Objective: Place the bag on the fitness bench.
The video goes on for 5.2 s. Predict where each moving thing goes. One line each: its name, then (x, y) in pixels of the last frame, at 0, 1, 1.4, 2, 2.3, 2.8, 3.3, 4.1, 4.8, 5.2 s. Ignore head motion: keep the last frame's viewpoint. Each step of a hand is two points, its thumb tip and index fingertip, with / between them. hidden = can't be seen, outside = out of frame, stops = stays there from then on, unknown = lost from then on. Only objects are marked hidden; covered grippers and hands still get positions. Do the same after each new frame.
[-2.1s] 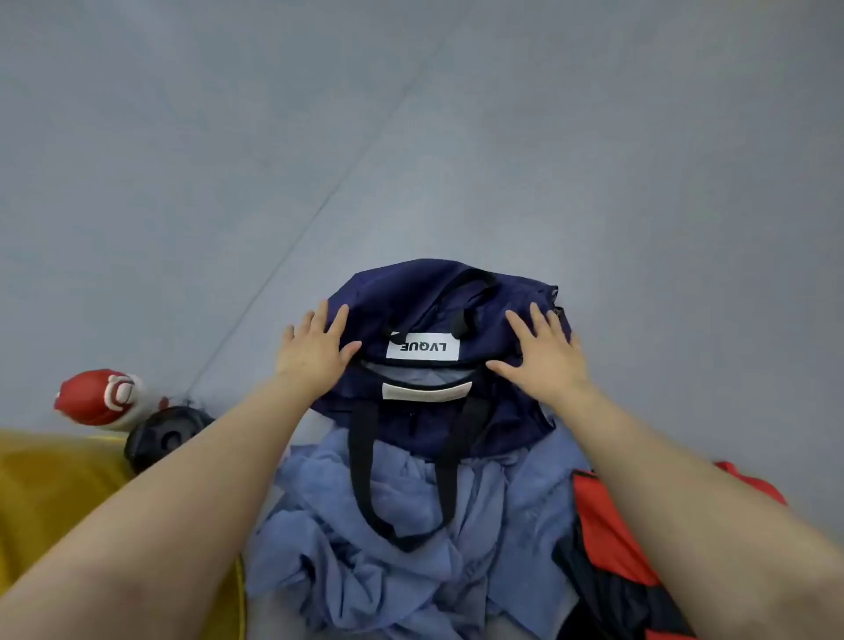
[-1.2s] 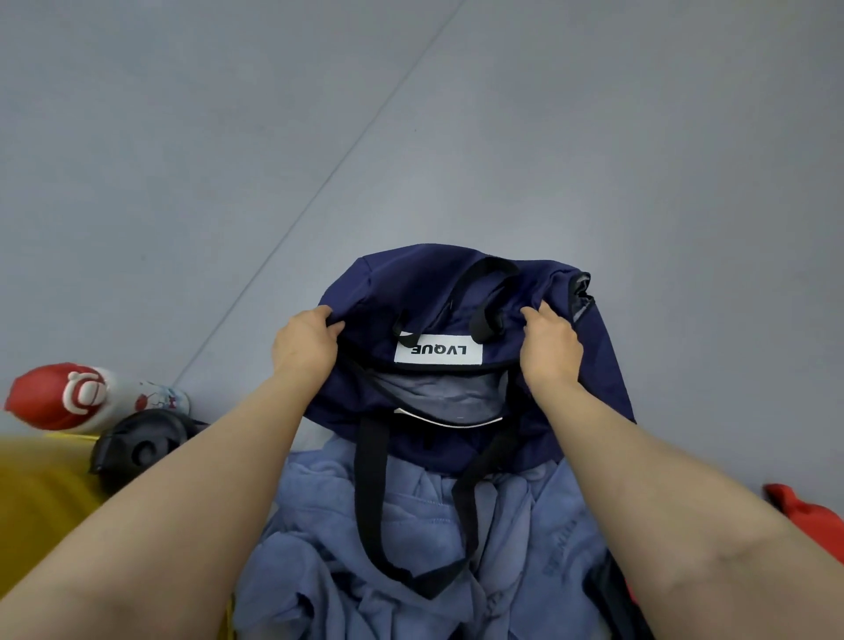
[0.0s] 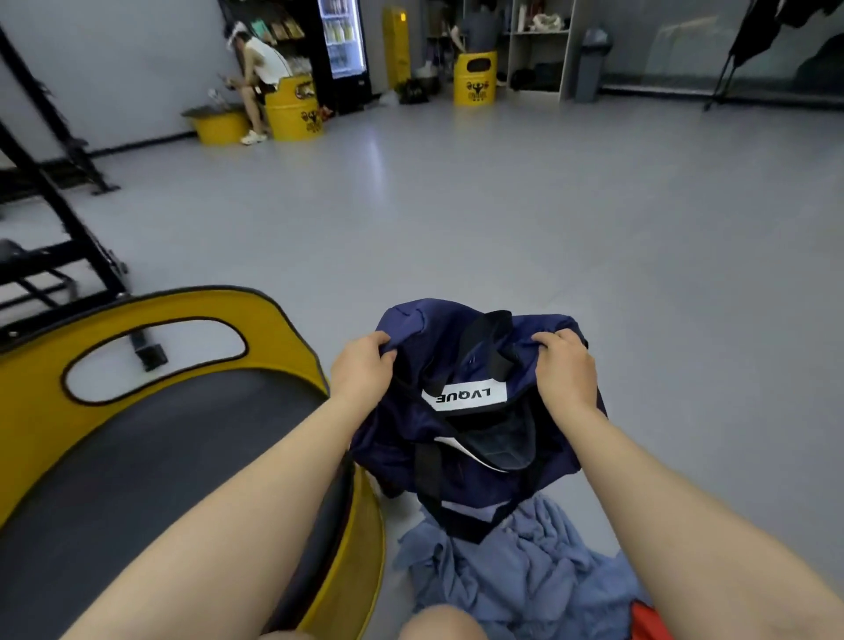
navy duffel bag: (472, 402) (68, 548) outside outside outside outside outside outside outside outside
left hand: (389, 345)/(391, 348) outside unknown
right hand: (551, 350)/(538, 333) (123, 347)/(97, 341) outside outside outside outside outside outside outside outside

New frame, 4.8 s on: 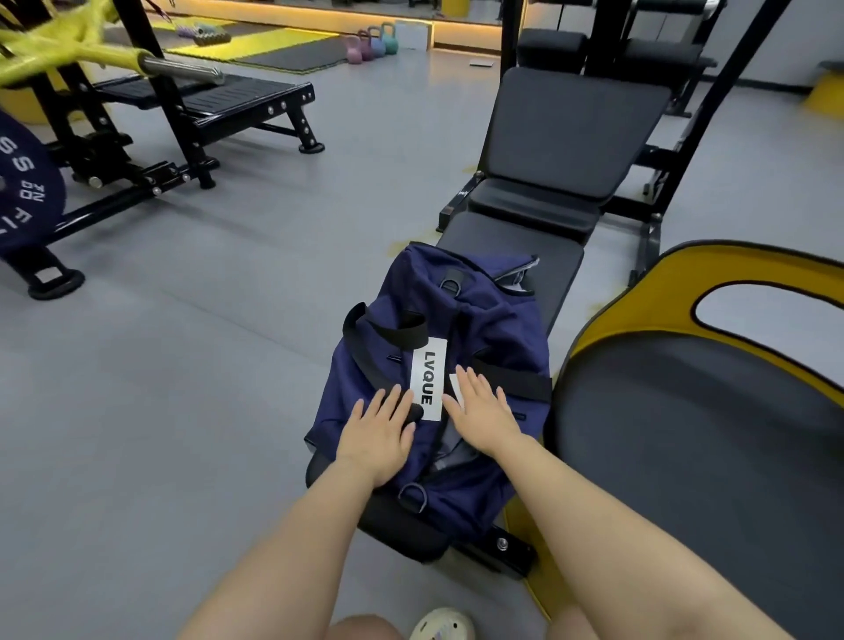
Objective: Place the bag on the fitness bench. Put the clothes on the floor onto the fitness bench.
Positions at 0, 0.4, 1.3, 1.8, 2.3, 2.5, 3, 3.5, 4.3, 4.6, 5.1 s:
left hand: (411, 417)/(407, 382) (431, 398)/(421, 352) outside outside outside outside outside outside outside outside outside
right hand: (447, 394)/(461, 364) (496, 404)/(515, 356) outside outside outside outside outside outside outside outside outside

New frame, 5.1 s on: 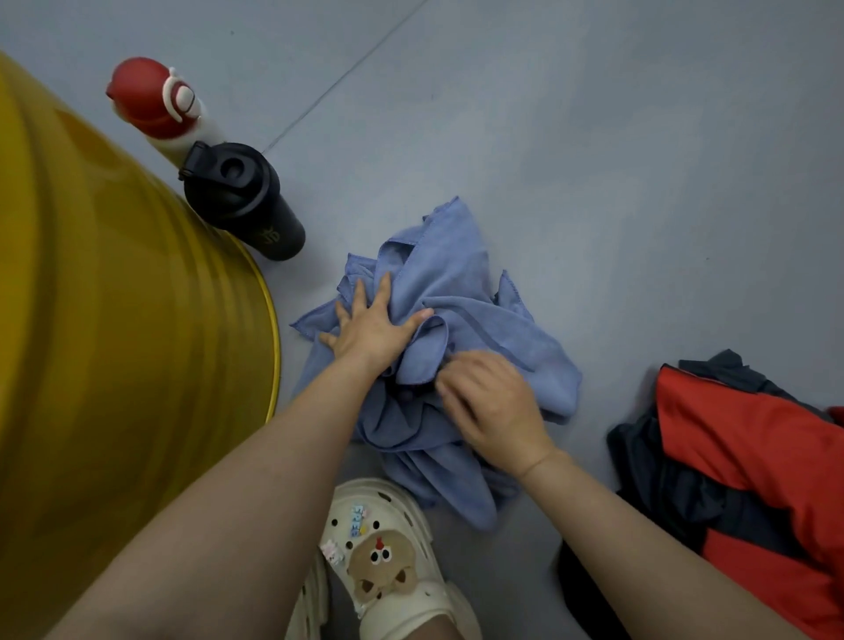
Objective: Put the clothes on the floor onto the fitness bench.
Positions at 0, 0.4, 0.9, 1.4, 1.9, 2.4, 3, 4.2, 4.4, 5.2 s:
bundle of light blue towels: (435, 356) (433, 362) (421, 365) (426, 356) (406, 302) (270, 44) hidden outside outside outside
single light blue towel: hidden hidden hidden hidden hidden (463, 330) (369, 328) stops
left hand: (430, 308)/(383, 269) (430, 329)/(357, 280) (408, 330)/(334, 298) (407, 326)/(379, 306) (368, 285)/(326, 255) unknown
right hand: (442, 377)/(443, 378) (455, 353)/(514, 291) (417, 385)/(439, 311) (421, 382)/(430, 302) (406, 388)/(411, 236) unknown

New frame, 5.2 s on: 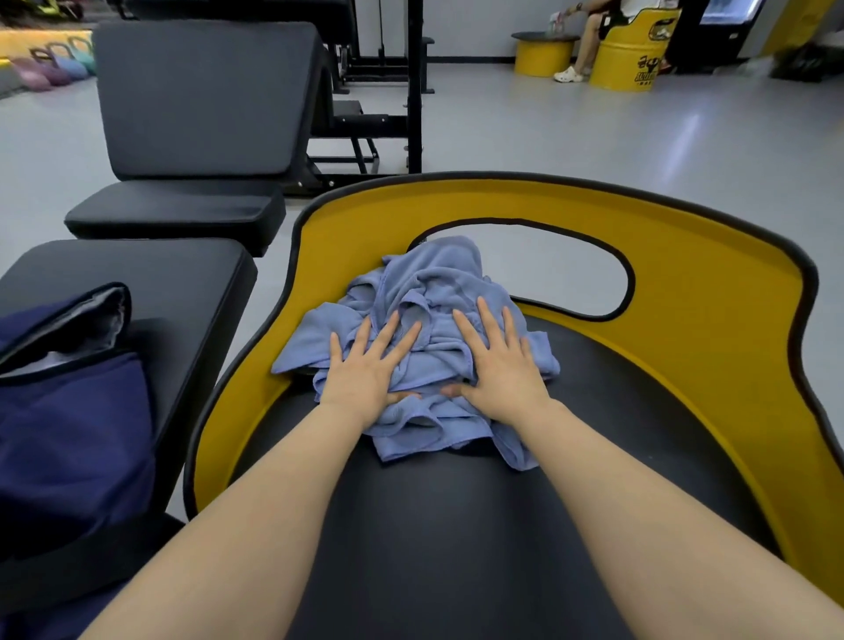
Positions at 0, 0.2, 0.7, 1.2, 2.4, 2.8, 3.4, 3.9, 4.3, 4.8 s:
single light blue towel: outside outside outside outside outside outside outside outside outside (448, 405)
left hand: (421, 389)/(414, 319) (421, 389)/(414, 322) (469, 492)/(459, 399) outside outside outside outside outside outside (367, 507)/(423, 424)
right hand: (438, 385)/(459, 306) (438, 388)/(459, 307) (512, 507)/(546, 395) outside outside outside outside outside outside (516, 476)/(482, 398)

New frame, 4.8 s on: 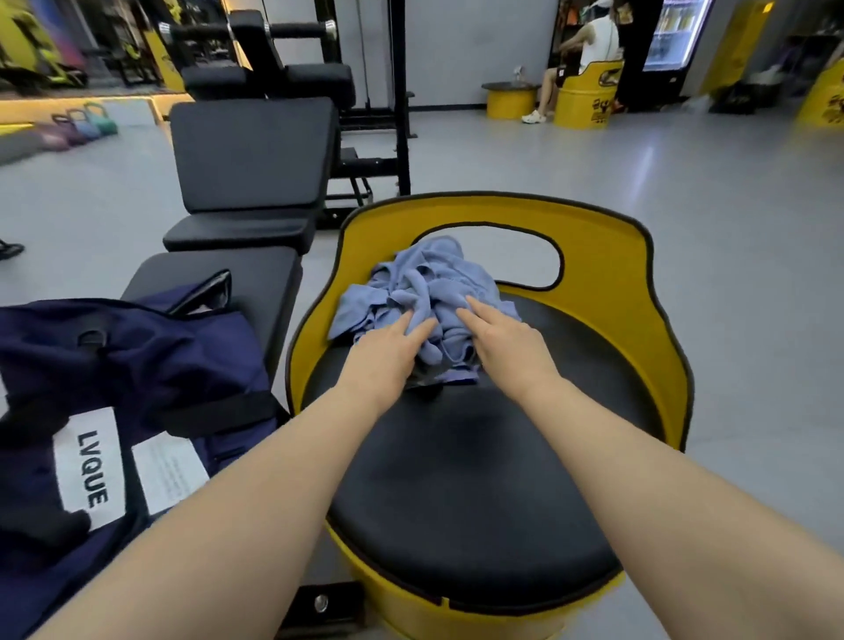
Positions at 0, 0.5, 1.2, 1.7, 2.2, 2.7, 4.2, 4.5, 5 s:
single light blue towel: (442, 317) (403, 297) hidden hidden hidden hidden hidden hidden hidden
left hand: (404, 349)/(429, 309) (385, 312)/(386, 271) (477, 362)/(468, 297) outside outside outside outside outside outside
right hand: (479, 336)/(459, 299) (425, 308)/(416, 274) (529, 366)/(545, 298) outside unknown

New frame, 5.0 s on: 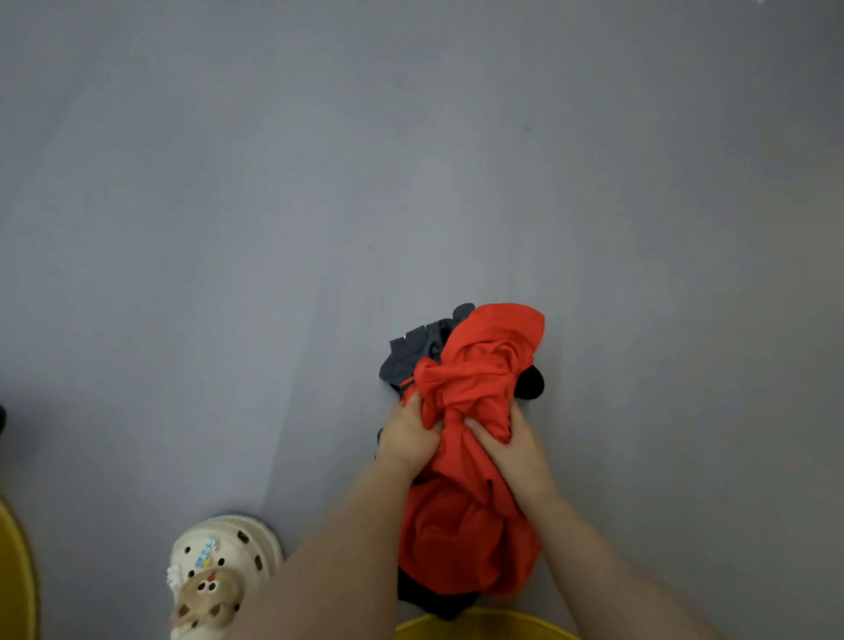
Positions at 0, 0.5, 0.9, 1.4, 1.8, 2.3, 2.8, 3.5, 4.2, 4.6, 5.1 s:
bundle of red, grey and black clothes: (464, 442) (455, 405) (195, 473) hidden hidden hidden hidden hidden hidden hidden hidden
left hand: (447, 419)/(434, 391) (419, 356)/(401, 314) (177, 294)/(156, 213) unknown
right hand: (460, 417)/(492, 382) (456, 362)/(489, 300) (234, 300)/(331, 127) unknown

